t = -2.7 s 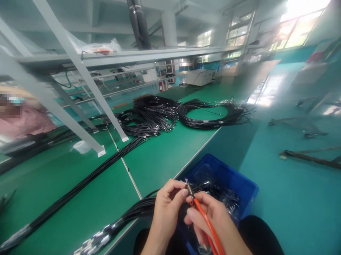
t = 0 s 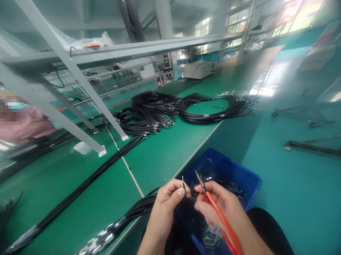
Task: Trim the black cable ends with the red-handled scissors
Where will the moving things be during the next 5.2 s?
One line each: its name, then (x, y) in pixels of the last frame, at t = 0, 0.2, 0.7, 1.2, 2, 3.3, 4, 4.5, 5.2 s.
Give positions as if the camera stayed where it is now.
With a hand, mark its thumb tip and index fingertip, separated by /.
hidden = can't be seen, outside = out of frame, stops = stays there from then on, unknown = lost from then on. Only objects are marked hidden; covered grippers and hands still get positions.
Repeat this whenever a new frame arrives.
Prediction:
red-handled scissors: (212, 203) (206, 212) (202, 212) (217, 202) (215, 201) (214, 220) (214, 216) (218, 201) (204, 197)
bundle of black cables with white labels: (107, 234) (106, 235) (110, 232) (107, 235) (101, 241) (90, 249) stops
left hand: (185, 188)/(188, 195) (184, 188)/(189, 193) (188, 189)/(191, 196) (190, 191)/(191, 194) (197, 195)/(196, 203) (186, 193)/(186, 196) (187, 194)/(187, 197) (186, 192)/(188, 197) (186, 192)/(189, 202)
right hand: (194, 203)/(197, 192) (190, 219)/(191, 207) (190, 216)/(189, 205) (198, 196)/(203, 186) (198, 190)/(204, 179) (205, 219)/(197, 217) (205, 216)/(195, 211) (198, 202)/(201, 185) (188, 191)/(192, 176)

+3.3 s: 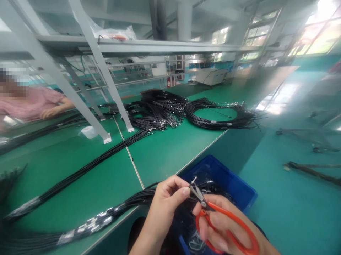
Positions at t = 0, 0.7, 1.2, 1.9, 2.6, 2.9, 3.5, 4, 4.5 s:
red-handled scissors: (216, 216) (216, 212) (221, 201) (207, 194) (210, 195) (209, 195) (206, 213) (209, 209) (207, 206)
left hand: (190, 188)/(189, 191) (191, 189)/(191, 192) (190, 188)/(191, 192) (190, 187)/(192, 197) (183, 184)/(184, 194) (188, 185)/(187, 195) (184, 183)/(185, 192) (183, 184)/(185, 192) (183, 185)/(183, 195)
right hand: (208, 214)/(198, 212) (208, 211)/(197, 206) (201, 199)/(205, 183) (193, 186)/(197, 174) (192, 186)/(197, 173) (194, 184)/(201, 174) (195, 199)/(196, 184) (197, 215)/(189, 206) (196, 208)/(187, 204)

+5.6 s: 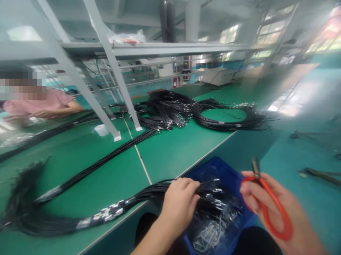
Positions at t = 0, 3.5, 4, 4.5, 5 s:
red-handled scissors: (264, 198) hidden (211, 200) (198, 209) (177, 180)
bundle of black cables with white labels: (107, 213) (83, 186) (78, 182) (81, 182) (85, 176)
left hand: (193, 198)/(199, 187) (135, 177)/(131, 168) (137, 203)/(140, 190) (145, 174)/(145, 173) (82, 189)/(76, 181)

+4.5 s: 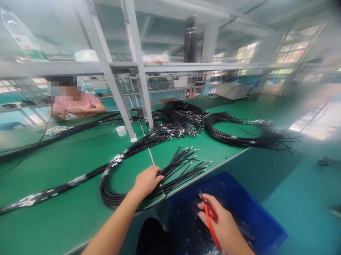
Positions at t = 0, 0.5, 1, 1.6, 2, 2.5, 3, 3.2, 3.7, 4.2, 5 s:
red-handled scissors: (208, 217) (188, 185) (191, 190) (210, 194) (214, 217) (208, 220) (216, 201) (221, 198) (222, 184) (226, 186) (244, 220)
bundle of black cables with white labels: (108, 171) (108, 168) (110, 165) (110, 164) (110, 164) (109, 164) (111, 163) (110, 162) (110, 163) (114, 162) (114, 162)
single black cable: hidden hidden hidden hidden hidden hidden hidden hidden hidden (159, 199) (149, 206)
left hand: (159, 174)/(159, 173) (107, 177)/(103, 171) (167, 177)/(166, 173) (171, 186)/(170, 183) (176, 192)/(175, 185) (175, 175)/(175, 173) (176, 176)/(175, 177) (167, 195)/(169, 198) (169, 182)/(173, 173) (205, 191)/(211, 191) (216, 212)/(222, 218)
right hand: (201, 212)/(201, 198) (182, 183)/(181, 174) (187, 188)/(185, 177) (205, 187)/(203, 179) (208, 206)/(206, 200) (202, 208)/(201, 202) (214, 188)/(210, 187) (219, 185)/(215, 184) (216, 171)/(213, 171) (220, 175)/(217, 175) (226, 203)/(233, 195)

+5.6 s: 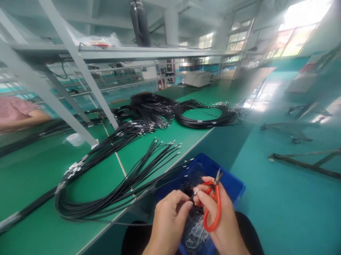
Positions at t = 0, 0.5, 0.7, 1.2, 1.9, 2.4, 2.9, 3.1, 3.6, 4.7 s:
red-handled scissors: (211, 200) (214, 193) (209, 195) (202, 196) (202, 196) (202, 193) (201, 191) (206, 196) (192, 196) (192, 210)
single black cable: (104, 224) (109, 221) (108, 221) (101, 227) (102, 229) (100, 229) (99, 230) (100, 231) (101, 228) (107, 220)
left hand: (188, 201)/(192, 207) (192, 196)/(196, 202) (188, 196)/(192, 202) (186, 186)/(188, 192) (184, 185)/(183, 189) (181, 191)/(184, 191) (185, 193)/(183, 201) (184, 192)/(182, 200) (183, 191)/(185, 197) (181, 189)/(184, 190)
right hand: (198, 189)/(205, 179) (200, 182)/(207, 174) (198, 184)/(202, 177) (191, 188)/(195, 179) (192, 187)/(194, 179) (192, 185)/(194, 177) (187, 181)/(194, 173) (191, 184)/(198, 176) (186, 191)/(187, 181) (178, 202)/(183, 205)

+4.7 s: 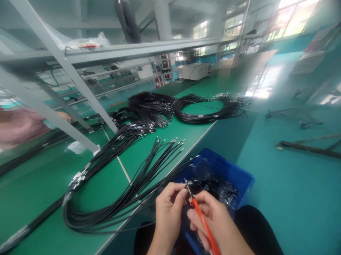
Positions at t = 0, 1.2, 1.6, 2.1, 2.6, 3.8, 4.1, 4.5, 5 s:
red-handled scissors: (200, 213) (214, 201) (208, 200) (213, 199) (209, 213) (211, 219) (213, 194) (195, 205) (210, 216)
single black cable: (109, 232) (111, 231) (110, 235) (111, 241) (110, 242) (108, 241) (107, 242) (106, 244) (101, 248)
left hand: (186, 191)/(189, 192) (190, 191)/(193, 194) (190, 194)/(192, 198) (194, 194)/(196, 201) (186, 190)/(189, 195) (185, 192)/(186, 197) (190, 198)/(187, 204) (187, 194)/(188, 200) (181, 192)/(183, 197)
right hand: (184, 206)/(189, 208) (198, 197)/(206, 184) (195, 190)/(202, 180) (197, 188)/(205, 178) (197, 204)/(201, 190) (199, 226)/(201, 215) (195, 189)/(200, 175) (193, 199)/(189, 193) (204, 226)/(195, 217)

